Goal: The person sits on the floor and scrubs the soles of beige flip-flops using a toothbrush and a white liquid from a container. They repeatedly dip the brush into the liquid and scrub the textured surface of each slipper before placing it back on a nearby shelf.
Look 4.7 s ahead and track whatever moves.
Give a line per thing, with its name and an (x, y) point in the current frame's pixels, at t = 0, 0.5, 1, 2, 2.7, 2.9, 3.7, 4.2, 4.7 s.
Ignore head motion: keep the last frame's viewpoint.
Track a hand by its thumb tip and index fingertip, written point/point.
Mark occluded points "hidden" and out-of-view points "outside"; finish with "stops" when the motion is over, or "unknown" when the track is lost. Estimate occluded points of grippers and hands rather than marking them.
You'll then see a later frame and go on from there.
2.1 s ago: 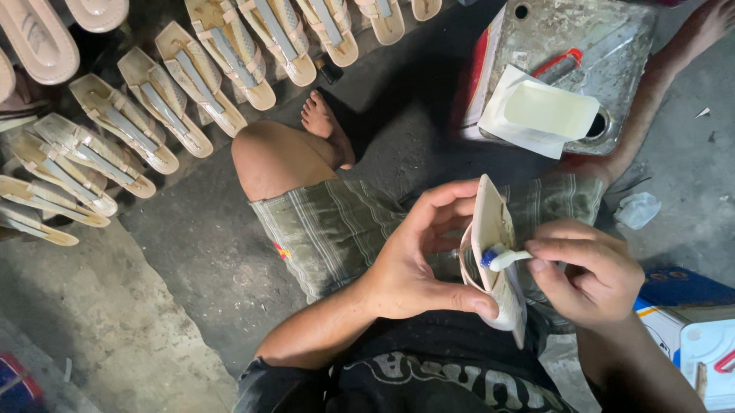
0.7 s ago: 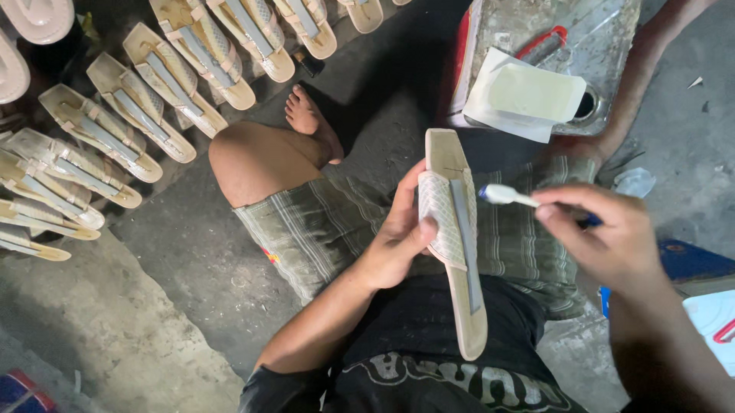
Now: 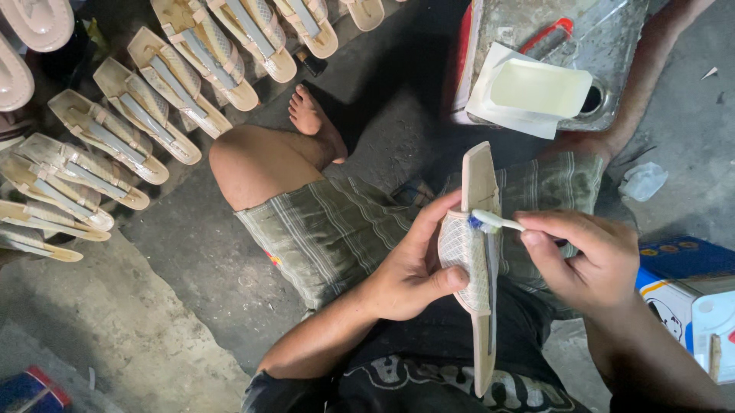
white and blue toothbrush: (511, 225) (513, 229) (505, 197) (571, 99) (500, 232) (508, 258) (517, 259) (535, 297) (628, 242)
beige sandal with woven band: (477, 262) (479, 266) (473, 283) (439, 226) (466, 242) (460, 240) (454, 230) (444, 205) (494, 183)
left hand: (463, 282)/(459, 197) (464, 286)/(463, 203) (443, 274)/(458, 197) (414, 215)/(405, 153) (457, 259)/(432, 158) (452, 257)/(425, 159) (453, 251)/(414, 154) (435, 217)/(388, 138) (459, 232)/(447, 170)
right hand: (529, 232)/(530, 218) (533, 233)/(536, 218) (518, 212)/(517, 196) (591, 113)/(594, 107) (511, 235)/(513, 221) (524, 252)/(524, 240) (536, 259)/(537, 245) (548, 290)/(553, 274) (564, 227)/(588, 227)

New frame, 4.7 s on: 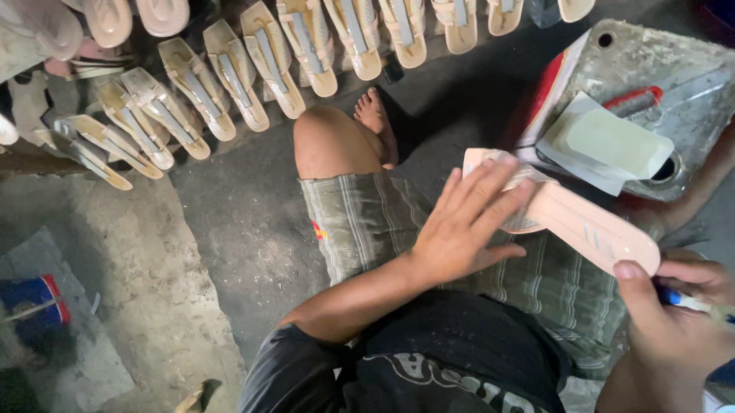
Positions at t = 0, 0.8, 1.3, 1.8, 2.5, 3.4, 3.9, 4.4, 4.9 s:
white and blue toothbrush: (694, 303) (649, 159) (530, 268) (531, 272) (569, 252) (585, 233) (579, 264) (622, 275) (642, 146)
beige sandal with woven band: (560, 211) (473, 204) (503, 234) (500, 220) (522, 225) (531, 269) (531, 262) (516, 238) (485, 206)
left hand: (512, 251)/(521, 185) (489, 239)/(465, 175) (509, 247)/(494, 231) (506, 226)/(492, 217) (520, 276)/(524, 200) (516, 298)/(538, 225) (519, 287)/(539, 214) (494, 249)/(504, 201) (465, 193)/(479, 195)
right hand: (624, 272)/(650, 278) (663, 179)/(662, 166) (548, 281)/(541, 264) (540, 284)/(544, 269) (573, 263)/(583, 249) (597, 239)/(612, 230) (595, 262)/(607, 255) (627, 262)/(629, 248) (659, 159)/(660, 153)

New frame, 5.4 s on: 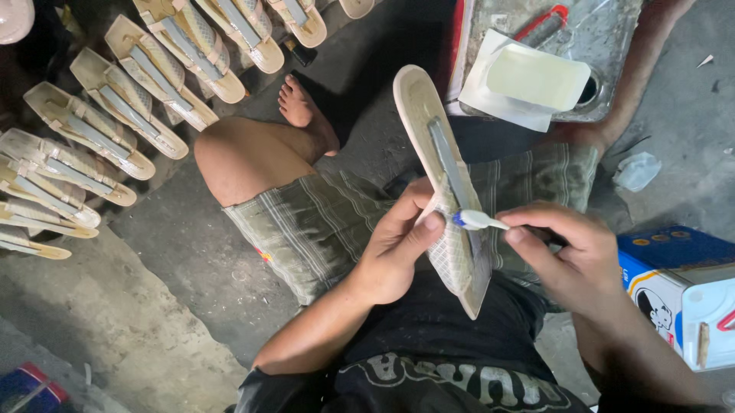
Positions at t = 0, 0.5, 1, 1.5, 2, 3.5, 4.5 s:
white and blue toothbrush: (494, 223) (498, 232) (491, 247) (560, 129) (579, 143) (538, 135) (662, 82)
beige sandal with woven band: (448, 193) (459, 209) (447, 184) (432, 174) (415, 165) (450, 173) (503, 185)
left hand: (435, 221)/(456, 208) (449, 244)/(462, 234) (434, 213)/(455, 196) (402, 168)/(428, 173) (387, 159)/(415, 170) (399, 181)/(439, 183) (425, 235)/(386, 136)
right hand: (511, 234)/(507, 219) (516, 237)/(517, 225) (501, 246)/(507, 236) (571, 145)/(573, 137) (589, 153)/(589, 139) (529, 153)/(511, 160) (593, 174)/(565, 131)

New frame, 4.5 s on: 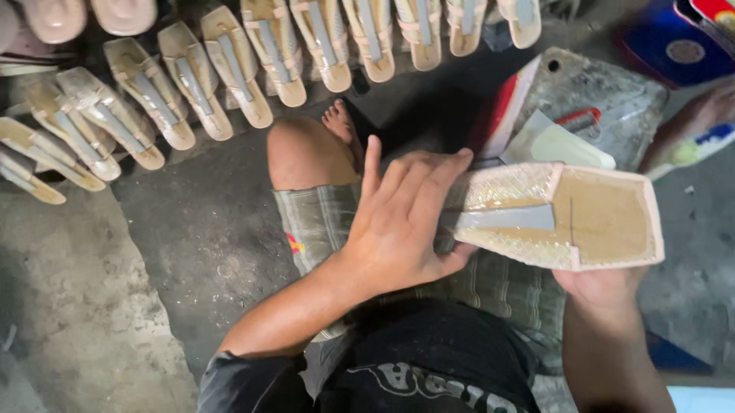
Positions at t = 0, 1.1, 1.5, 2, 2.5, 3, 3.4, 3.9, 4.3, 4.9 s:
white and blue toothbrush: (678, 158) hidden hidden (545, 219) (528, 197) (545, 205) (558, 165) (524, 245) (510, 250) (505, 261)
beige sandal with woven band: (540, 216) outside outside outside hidden hidden hidden hidden hidden hidden
beige sandal with mesh band and buckle strap: hidden outside outside outside (488, 156) (434, 236) (449, 225) (469, 212) (478, 216) (485, 223)
left hand: (466, 245)/(464, 150) outside outside outside (464, 251)/(478, 253) (410, 187)/(429, 175) (451, 261)/(429, 184) (472, 268)/(460, 228) (487, 276)/(478, 244) (491, 289)/(482, 248)
right hand: (613, 222)/(592, 184) (494, 188)/(487, 185) (495, 192)/(488, 186) (510, 214)/(523, 216) (482, 246)/(488, 219) (509, 237)/(554, 218) (569, 177)/(569, 166) (537, 260)/(536, 244) (528, 265)/(531, 253) (518, 271)/(524, 261)

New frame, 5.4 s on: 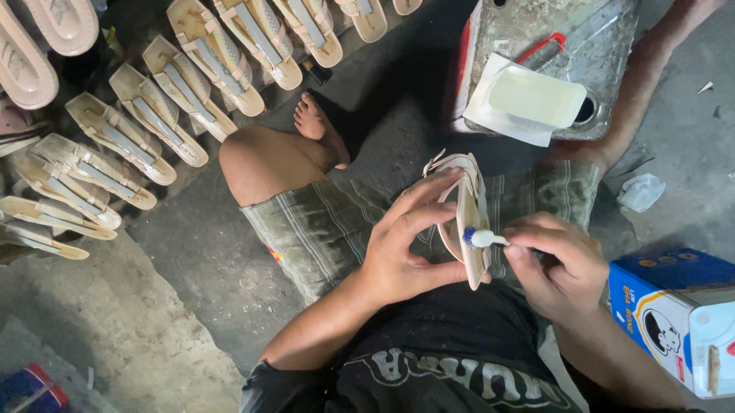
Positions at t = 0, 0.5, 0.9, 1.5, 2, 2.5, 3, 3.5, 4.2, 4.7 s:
white and blue toothbrush: (496, 239) (507, 251) (514, 239) (526, 241) (522, 256) (574, 116) (583, 133) (506, 203) (506, 240) (518, 224)
beige sandal with mesh band and buckle strap: (466, 218) (474, 225) (480, 253) (480, 279) (478, 280) (444, 251) (433, 239) (472, 266) (470, 272) (470, 280)
left hand: (480, 276)/(454, 207) (481, 288)/(456, 195) (473, 304)/(469, 201) (474, 310)/(482, 205) (470, 301)/(480, 198) (399, 177)/(459, 195) (393, 185)/(420, 168) (460, 237)/(470, 177) (450, 230)/(462, 173) (459, 240)/(474, 181)
right hand: (509, 244)/(516, 235) (522, 247)/(529, 238) (532, 234)/(538, 227) (551, 232)/(554, 225) (542, 246)/(549, 239) (581, 125)/(587, 116) (594, 135)/(595, 131) (519, 213)/(525, 202) (520, 234)/(530, 225) (537, 219)/(542, 211)

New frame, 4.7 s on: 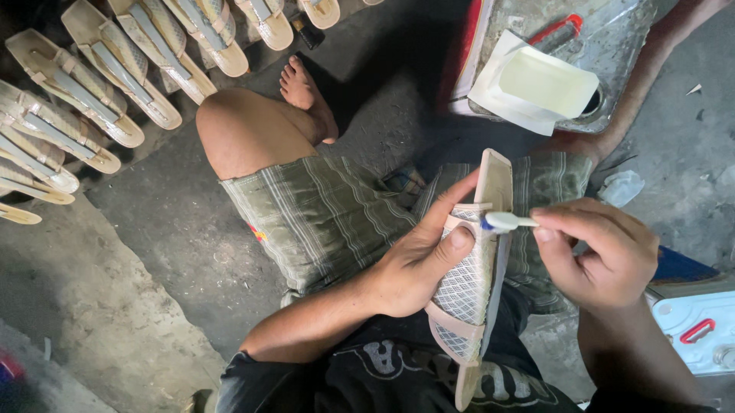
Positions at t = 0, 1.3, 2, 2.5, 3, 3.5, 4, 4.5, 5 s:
white and blue toothbrush: (519, 221) (546, 222) (565, 92) (575, 153) (524, 165) (510, 200) (518, 205) (494, 255) (491, 248)
beige sandal with mesh band and buckle strap: (473, 278) (494, 116) (419, 155) (445, 163) (478, 185) (473, 164) (475, 154) (456, 140) (455, 140)
left hand: (464, 237)/(478, 176) (401, 188)/(450, 157) (389, 169)/(438, 170) (413, 180)/(456, 191) (446, 219)/(474, 246) (442, 214)/(475, 241) (445, 220)/(477, 240) (430, 212)/(476, 223) (432, 209)/(475, 205)
right hand: (538, 217)/(544, 209) (490, 239)/(488, 212) (577, 105)/(575, 100) (587, 163)/(588, 149) (537, 177)/(544, 166) (521, 201)/(533, 192) (528, 208)/(539, 202) (508, 246)/(519, 239) (507, 239)/(517, 233)

